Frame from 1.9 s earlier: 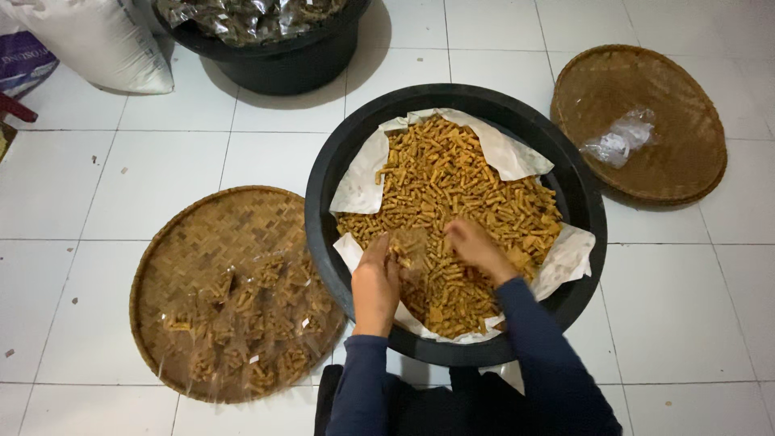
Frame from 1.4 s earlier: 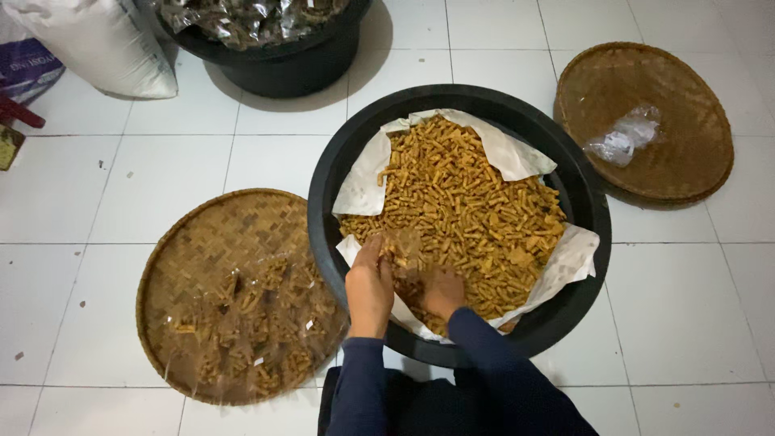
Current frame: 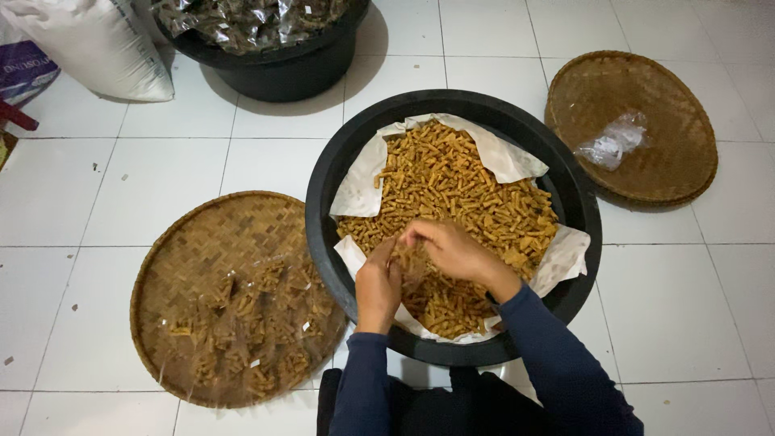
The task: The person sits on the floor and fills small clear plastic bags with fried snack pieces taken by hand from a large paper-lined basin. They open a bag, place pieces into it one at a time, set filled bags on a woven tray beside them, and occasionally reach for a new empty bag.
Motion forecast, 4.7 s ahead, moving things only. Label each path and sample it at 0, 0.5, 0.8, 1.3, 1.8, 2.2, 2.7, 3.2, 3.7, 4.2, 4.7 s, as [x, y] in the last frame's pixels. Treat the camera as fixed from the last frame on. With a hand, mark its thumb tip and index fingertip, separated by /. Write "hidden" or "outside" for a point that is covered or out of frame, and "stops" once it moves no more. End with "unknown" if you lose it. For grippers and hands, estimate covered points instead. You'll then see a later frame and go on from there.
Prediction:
small clear plastic bag: [412, 262] [332, 229] [232, 217] [278, 283] hidden hidden hidden hidden hidden hidden hidden
small clear plastic bag: hidden hidden hidden hidden hidden [517, 381] [518, 373] [520, 376] [565, 341] [464, 299] [397, 262]
left hand: [395, 259]/[393, 238] [304, 234]/[297, 212] [220, 222]/[200, 202] [284, 275]/[265, 253] [299, 315]/[292, 295] [472, 318]/[470, 299] [436, 301]/[434, 290] [443, 293]/[444, 284] [470, 296]/[470, 288] [424, 281]/[430, 283] [404, 270]/[392, 280]
right hand: [426, 243]/[412, 241] [531, 288]/[525, 287] [600, 309]/[604, 311] [574, 313]/[571, 314] [549, 358]/[556, 357] [516, 374]/[554, 379] [514, 375]/[541, 372] [542, 364]/[546, 369] [626, 389]/[626, 406] [518, 295]/[520, 303] [481, 263]/[489, 247]

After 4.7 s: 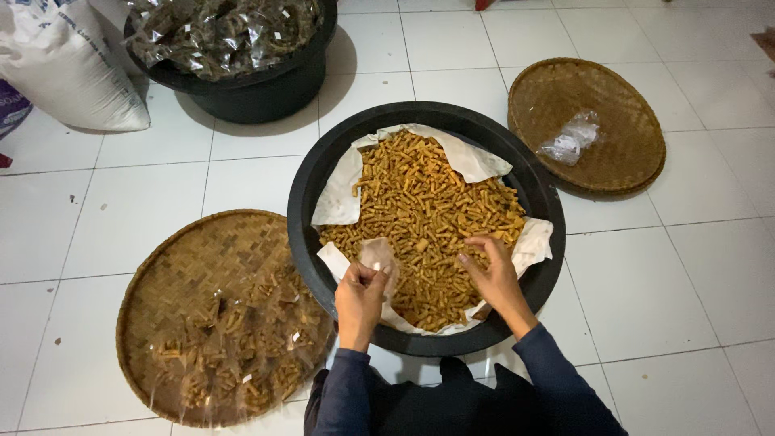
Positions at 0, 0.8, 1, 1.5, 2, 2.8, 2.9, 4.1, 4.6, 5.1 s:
small clear plastic bag: [379, 264] [420, 287] [399, 270] [427, 264] [421, 266] [393, 268] [395, 269] [418, 275] [417, 273] [402, 267]
handful of fried snack sticks: hidden hidden hidden hidden hidden hidden hidden [451, 245] [436, 263] [398, 276]
left hand: [386, 272]/[376, 282] [423, 282]/[411, 291] [417, 289]/[413, 278] [460, 311]/[461, 297] [409, 286]/[414, 270] [384, 272]/[382, 269] [386, 272]/[383, 269] [412, 271]/[408, 267] [406, 268]/[400, 261] [383, 266]/[378, 263]
right hand: [457, 259]/[463, 243] [446, 290]/[440, 278] [449, 303]/[445, 294] [468, 289]/[457, 267] [470, 288]/[450, 272] [431, 327]/[417, 297] [429, 327]/[414, 298] [455, 249]/[452, 243] [431, 269]/[430, 258] [441, 258]/[434, 251]

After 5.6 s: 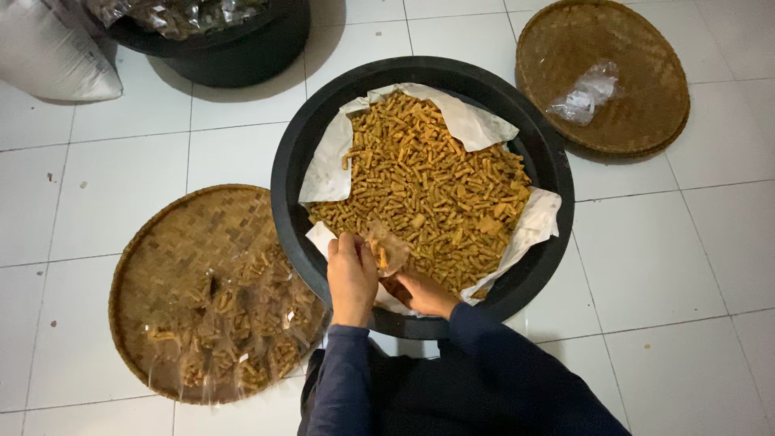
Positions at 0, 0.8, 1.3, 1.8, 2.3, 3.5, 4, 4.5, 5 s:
small clear plastic bag: [387, 249] [391, 249] [392, 248] [396, 247] [412, 255] [397, 250] [396, 254] [407, 261] [401, 247]
handful of fried snack sticks: hidden hidden hidden [448, 267] [426, 220] hidden hidden hidden hidden
handful of fried snack sticks: hidden hidden hidden hidden hidden hidden [436, 271] [410, 223] hidden
left hand: [365, 246]/[359, 242] [370, 247]/[364, 243] [372, 248]/[365, 238] [379, 245]/[377, 239] [399, 248]/[396, 226] [376, 249]/[384, 221] [378, 252]/[382, 225] [393, 251]/[392, 225] [382, 242]/[377, 217]
right hand: [399, 294]/[386, 275] [416, 281]/[426, 249] [419, 283]/[416, 253] [430, 257]/[433, 253] [415, 231]/[419, 221] [403, 276]/[410, 245] [419, 263]/[418, 247] [408, 246]/[406, 221] [431, 213]/[426, 207]

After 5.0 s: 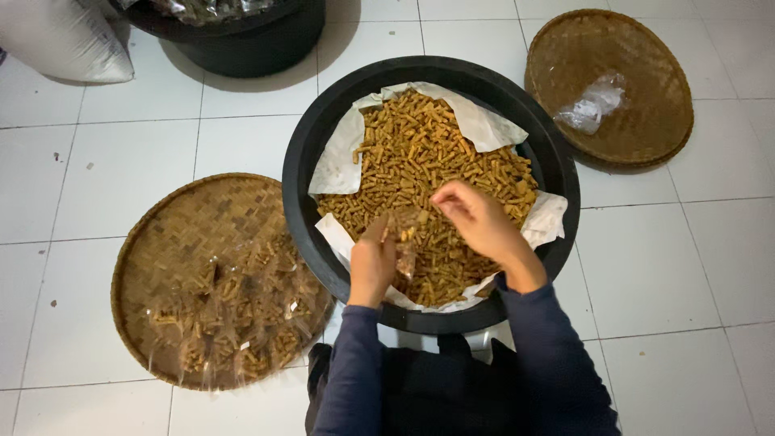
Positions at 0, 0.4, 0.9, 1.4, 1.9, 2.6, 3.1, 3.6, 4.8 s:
small clear plastic bag: [408, 242] [277, 218] [233, 265] hidden hidden hidden hidden hidden hidden
small clear plastic bag: hidden hidden hidden hidden [501, 336] [501, 335] [550, 321] [448, 261] [427, 274]
left hand: [389, 237]/[386, 212] [251, 230]/[237, 205] [216, 248]/[188, 240] [216, 289]/[206, 281] [471, 325]/[474, 308] [454, 285]/[453, 273] [456, 278]/[449, 264] [395, 243]/[402, 244] [419, 256]/[411, 251]
right hand: [442, 209]/[437, 204] [490, 217]/[488, 212] [507, 238]/[507, 229] [623, 294]/[623, 290] [490, 348]/[522, 360] [515, 335]/[537, 334] [595, 339]/[590, 350] [496, 246]/[489, 249] [441, 269]/[430, 255]

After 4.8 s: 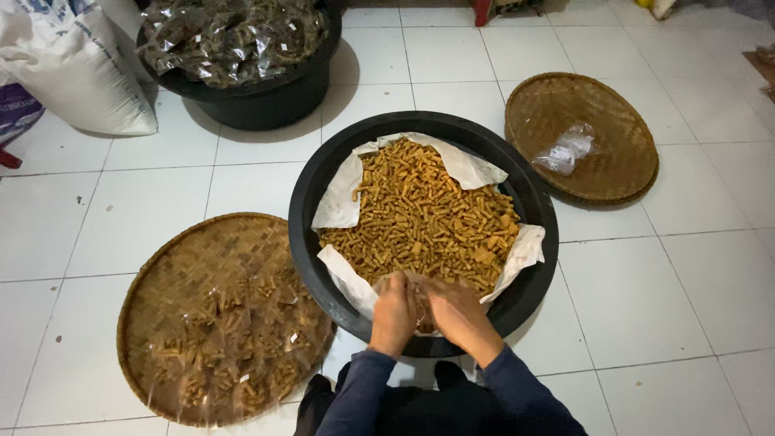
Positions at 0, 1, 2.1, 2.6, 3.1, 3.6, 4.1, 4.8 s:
small clear plastic bag: [421, 303] [413, 276] [394, 283] [403, 285] [403, 284] [405, 282] [387, 271] [396, 281]
handful of fried snack sticks: hidden hidden hidden [438, 275] [410, 254] [408, 266] hidden hidden
left hand: [414, 286]/[406, 281] [400, 283]/[403, 272] [386, 275]/[385, 263] [395, 278]/[393, 267] [391, 271]/[389, 265] [387, 267]/[385, 265] [371, 266]/[364, 253] [380, 270]/[381, 256]
right hand: [434, 297]/[424, 284] [450, 283]/[432, 270] [418, 315]/[409, 302] [427, 274]/[428, 269] [403, 275]/[405, 261] [422, 265]/[421, 265] [403, 323]/[400, 293] [416, 314]/[409, 307]

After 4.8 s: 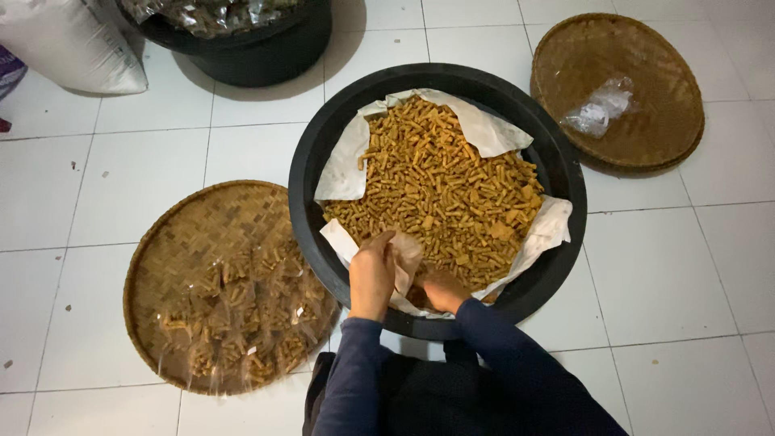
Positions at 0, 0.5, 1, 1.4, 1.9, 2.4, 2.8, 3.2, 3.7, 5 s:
small clear plastic bag: [406, 258] [415, 257] [413, 263] [398, 241] [396, 245] [411, 251] [415, 259] [410, 252] [383, 236] hidden
handful of fried snack sticks: hidden [456, 215] [411, 249] hidden hidden hidden hidden hidden hidden hidden
handful of fried snack sticks: hidden hidden hidden hidden hidden [449, 259] [403, 232] [400, 234] hidden hidden
left hand: [388, 246]/[390, 231] [399, 250]/[397, 230] [399, 248]/[395, 232] [379, 246]/[375, 221] [376, 247]/[372, 222] [393, 250]/[391, 226] [400, 248]/[400, 240] [398, 246]/[395, 228] [356, 239]/[350, 216] [259, 272]/[252, 257]
right hand: [426, 288]/[418, 279] [436, 223]/[437, 211] [413, 242]/[400, 229] [414, 259]/[419, 226] [407, 292]/[408, 264] [434, 260]/[432, 253] [403, 241]/[407, 225] [421, 238]/[412, 231] [495, 247]/[492, 242] [601, 265]/[609, 257]

